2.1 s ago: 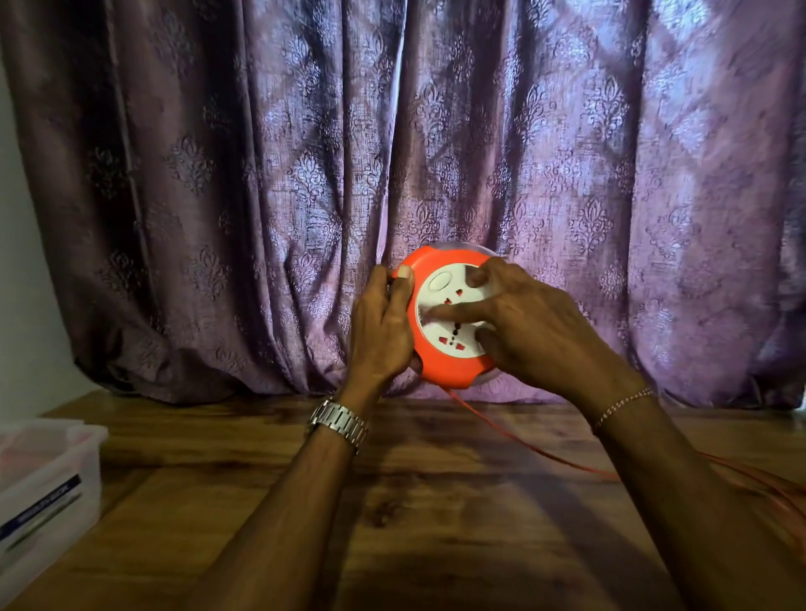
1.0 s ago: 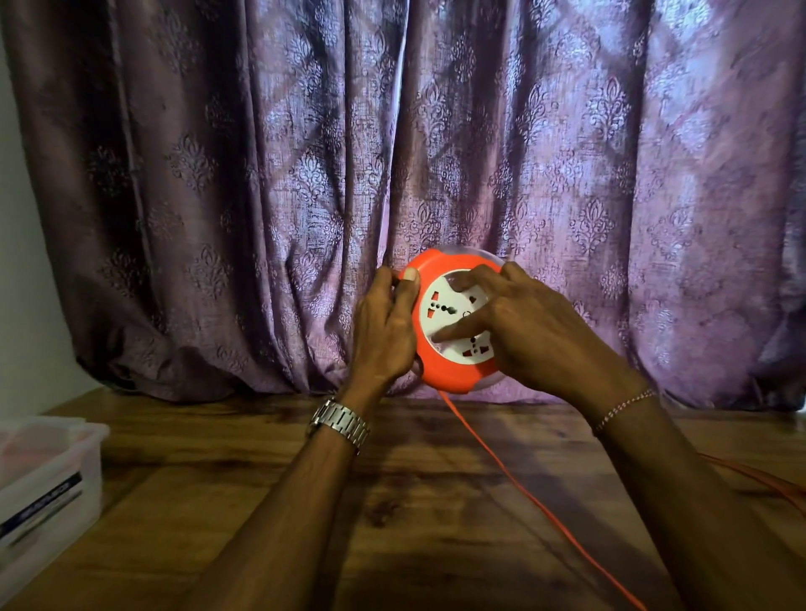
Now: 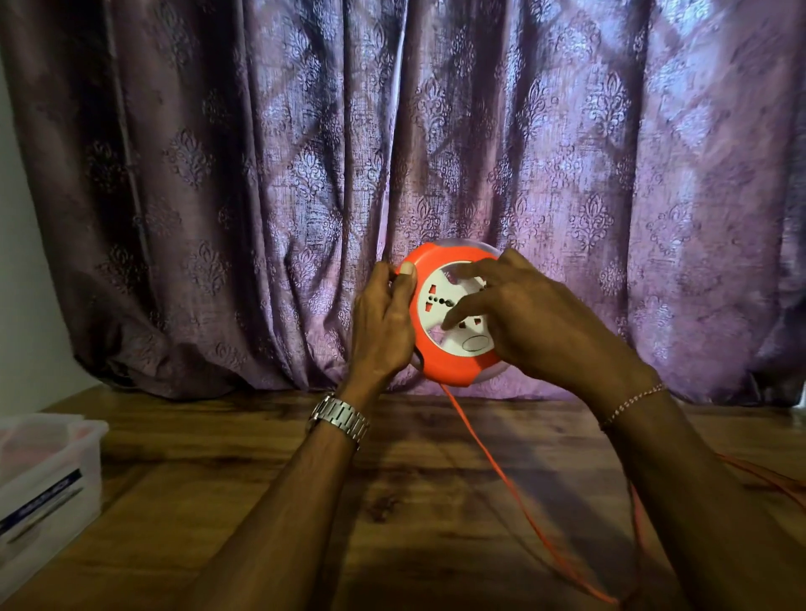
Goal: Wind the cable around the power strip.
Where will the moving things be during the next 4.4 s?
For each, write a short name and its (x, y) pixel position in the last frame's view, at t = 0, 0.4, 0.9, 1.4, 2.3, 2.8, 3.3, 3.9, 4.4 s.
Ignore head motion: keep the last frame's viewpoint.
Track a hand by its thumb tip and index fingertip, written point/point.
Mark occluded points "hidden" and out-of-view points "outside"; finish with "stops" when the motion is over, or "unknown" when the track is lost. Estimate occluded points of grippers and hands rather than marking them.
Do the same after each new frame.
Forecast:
right hand: (491, 321)/(446, 322) (479, 324)/(428, 305) (441, 321)/(466, 269) (486, 337)/(431, 325) (446, 320)/(458, 279) (481, 326)/(428, 317) (443, 318)/(463, 274) (476, 326)/(427, 304) (434, 327)/(454, 263)

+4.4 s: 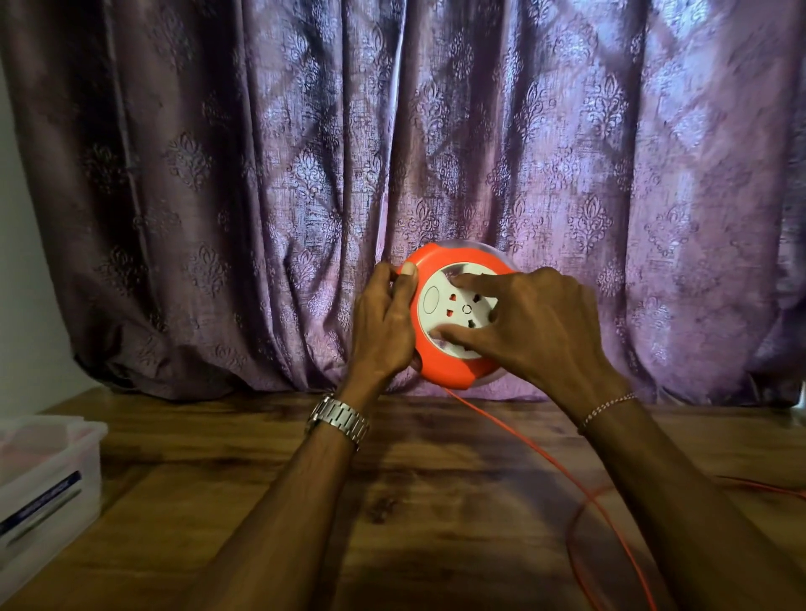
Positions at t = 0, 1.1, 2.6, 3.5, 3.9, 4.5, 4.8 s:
right hand: (434, 329)/(453, 265) (439, 338)/(451, 272) (448, 325)/(456, 292) (456, 340)/(441, 288) (450, 322)/(452, 290) (469, 344)/(432, 299) (432, 324)/(458, 275)

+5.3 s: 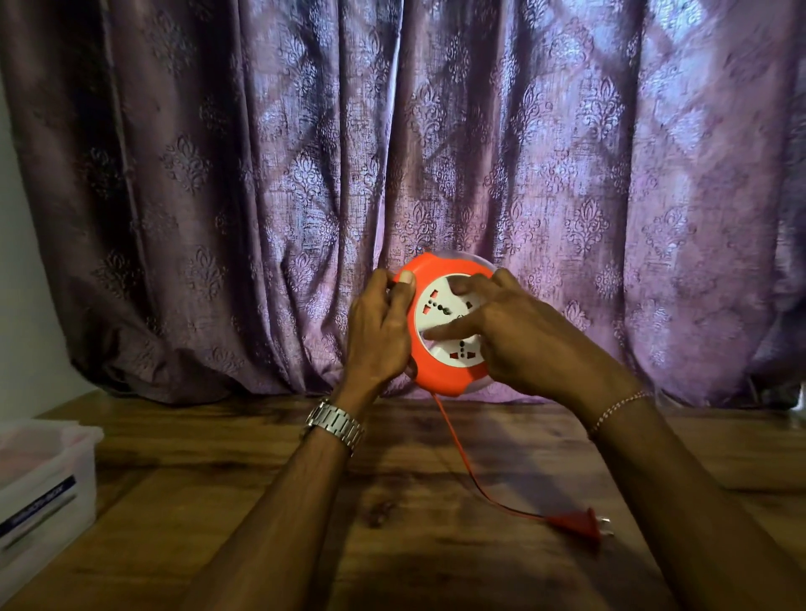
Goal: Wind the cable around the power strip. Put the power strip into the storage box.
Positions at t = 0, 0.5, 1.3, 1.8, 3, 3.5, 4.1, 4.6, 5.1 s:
orange and white round power strip reel: (458, 321) (459, 323) (459, 323) (461, 323) (470, 325) (438, 334) (237, 379) (148, 413) (276, 393)
clear plastic storage box: (35, 504) (35, 504) (35, 504) (35, 504) (35, 504) (35, 504) (35, 504) outside (213, 510)
left hand: (404, 270)/(398, 302) (407, 268)/(405, 298) (408, 270)/(404, 303) (408, 270)/(402, 302) (417, 268)/(419, 297) (357, 280)/(382, 311) (89, 414)/(62, 400) outside (258, 476)/(237, 472)
right hand: (477, 355)/(419, 332) (454, 352)/(429, 299) (467, 357)/(419, 329) (433, 339)/(451, 278) (488, 291)/(491, 300) (457, 295)/(463, 310) (263, 325)/(281, 337) (178, 351)/(201, 365) (299, 334)/(314, 352)

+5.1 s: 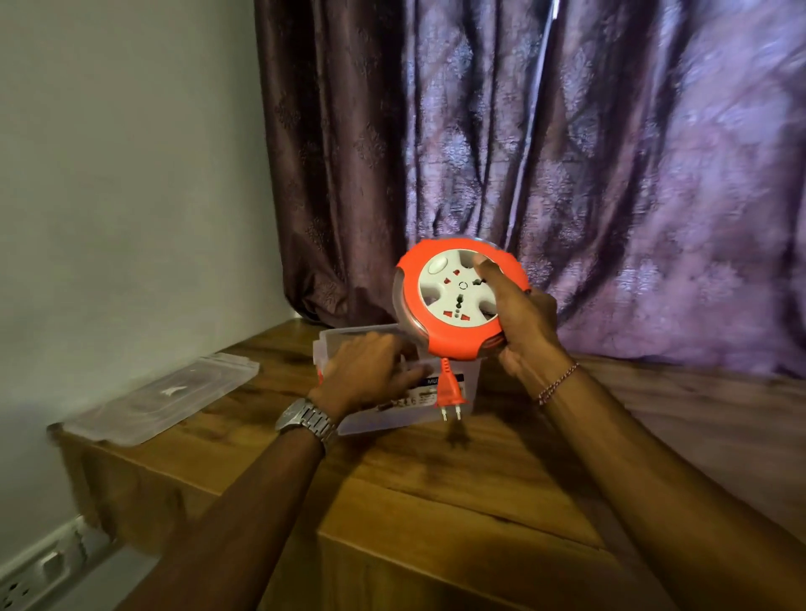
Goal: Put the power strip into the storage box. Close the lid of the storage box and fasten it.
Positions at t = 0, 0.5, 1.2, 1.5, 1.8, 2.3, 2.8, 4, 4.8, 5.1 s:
orange and white round power strip reel: (462, 294) (637, 285) (629, 271) (568, 347) (561, 369) stops
clear plastic storage box: (401, 382) (568, 390) (576, 395) stops
clear plastic box lid: (167, 397) (167, 397) (167, 397) (167, 397) (167, 397) (167, 397) (167, 397) (181, 376) (327, 288) (423, 280)
left hand: (432, 362)/(415, 361) (589, 382)/(553, 391) (493, 325)/(492, 348) (482, 335)/(487, 350) (478, 336)/(489, 349) (481, 335)/(492, 348) (355, 337)/(347, 328) (124, 387)/(62, 394) (247, 272)/(276, 293) (359, 287)/(373, 285)
right hand: (474, 259)/(477, 278) (652, 254)/(642, 273) (632, 238)/(631, 244) (559, 321)/(564, 322) (551, 353)/(559, 368) (554, 371)/(599, 378) (380, 325)/(395, 312) (226, 350)/(238, 348) (397, 254)/(393, 265) (479, 268)/(476, 268)

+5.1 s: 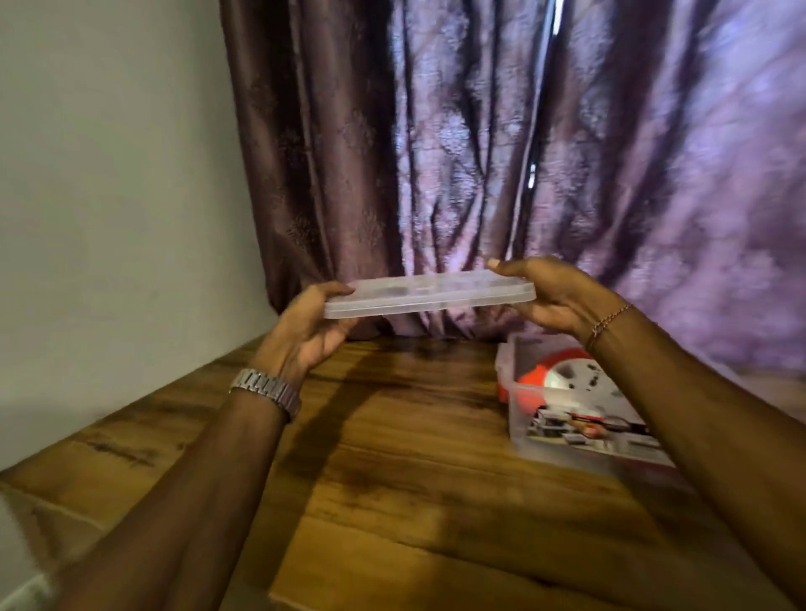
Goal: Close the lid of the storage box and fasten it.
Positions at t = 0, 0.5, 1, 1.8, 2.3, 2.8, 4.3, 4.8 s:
orange and white round power strip reel: (579, 387) (579, 387) (579, 387) (579, 387) (579, 387) (579, 387) (203, 394) (102, 403)
clear plastic storage box: (604, 413) (604, 413) (604, 413) (604, 413) (604, 418) (600, 418) (230, 412) (140, 420)
clear plastic box lid: (431, 292) (632, 338) (640, 366) (637, 375) (652, 375) (642, 376) (196, 376) (94, 383)
left hand: (351, 295)/(367, 293) (513, 329)/(534, 331) (520, 351)/(538, 350) (513, 351)/(528, 354) (521, 358)/(502, 364) (511, 362)/(506, 363) (107, 390)/(89, 404) outside
right hand: (489, 267)/(485, 268) (688, 318)/(681, 328) (700, 350)/(693, 360) (702, 363)/(696, 380) (693, 362)/(716, 375) (693, 374)/(683, 375) (293, 337)/(293, 337) (196, 333)/(205, 331)

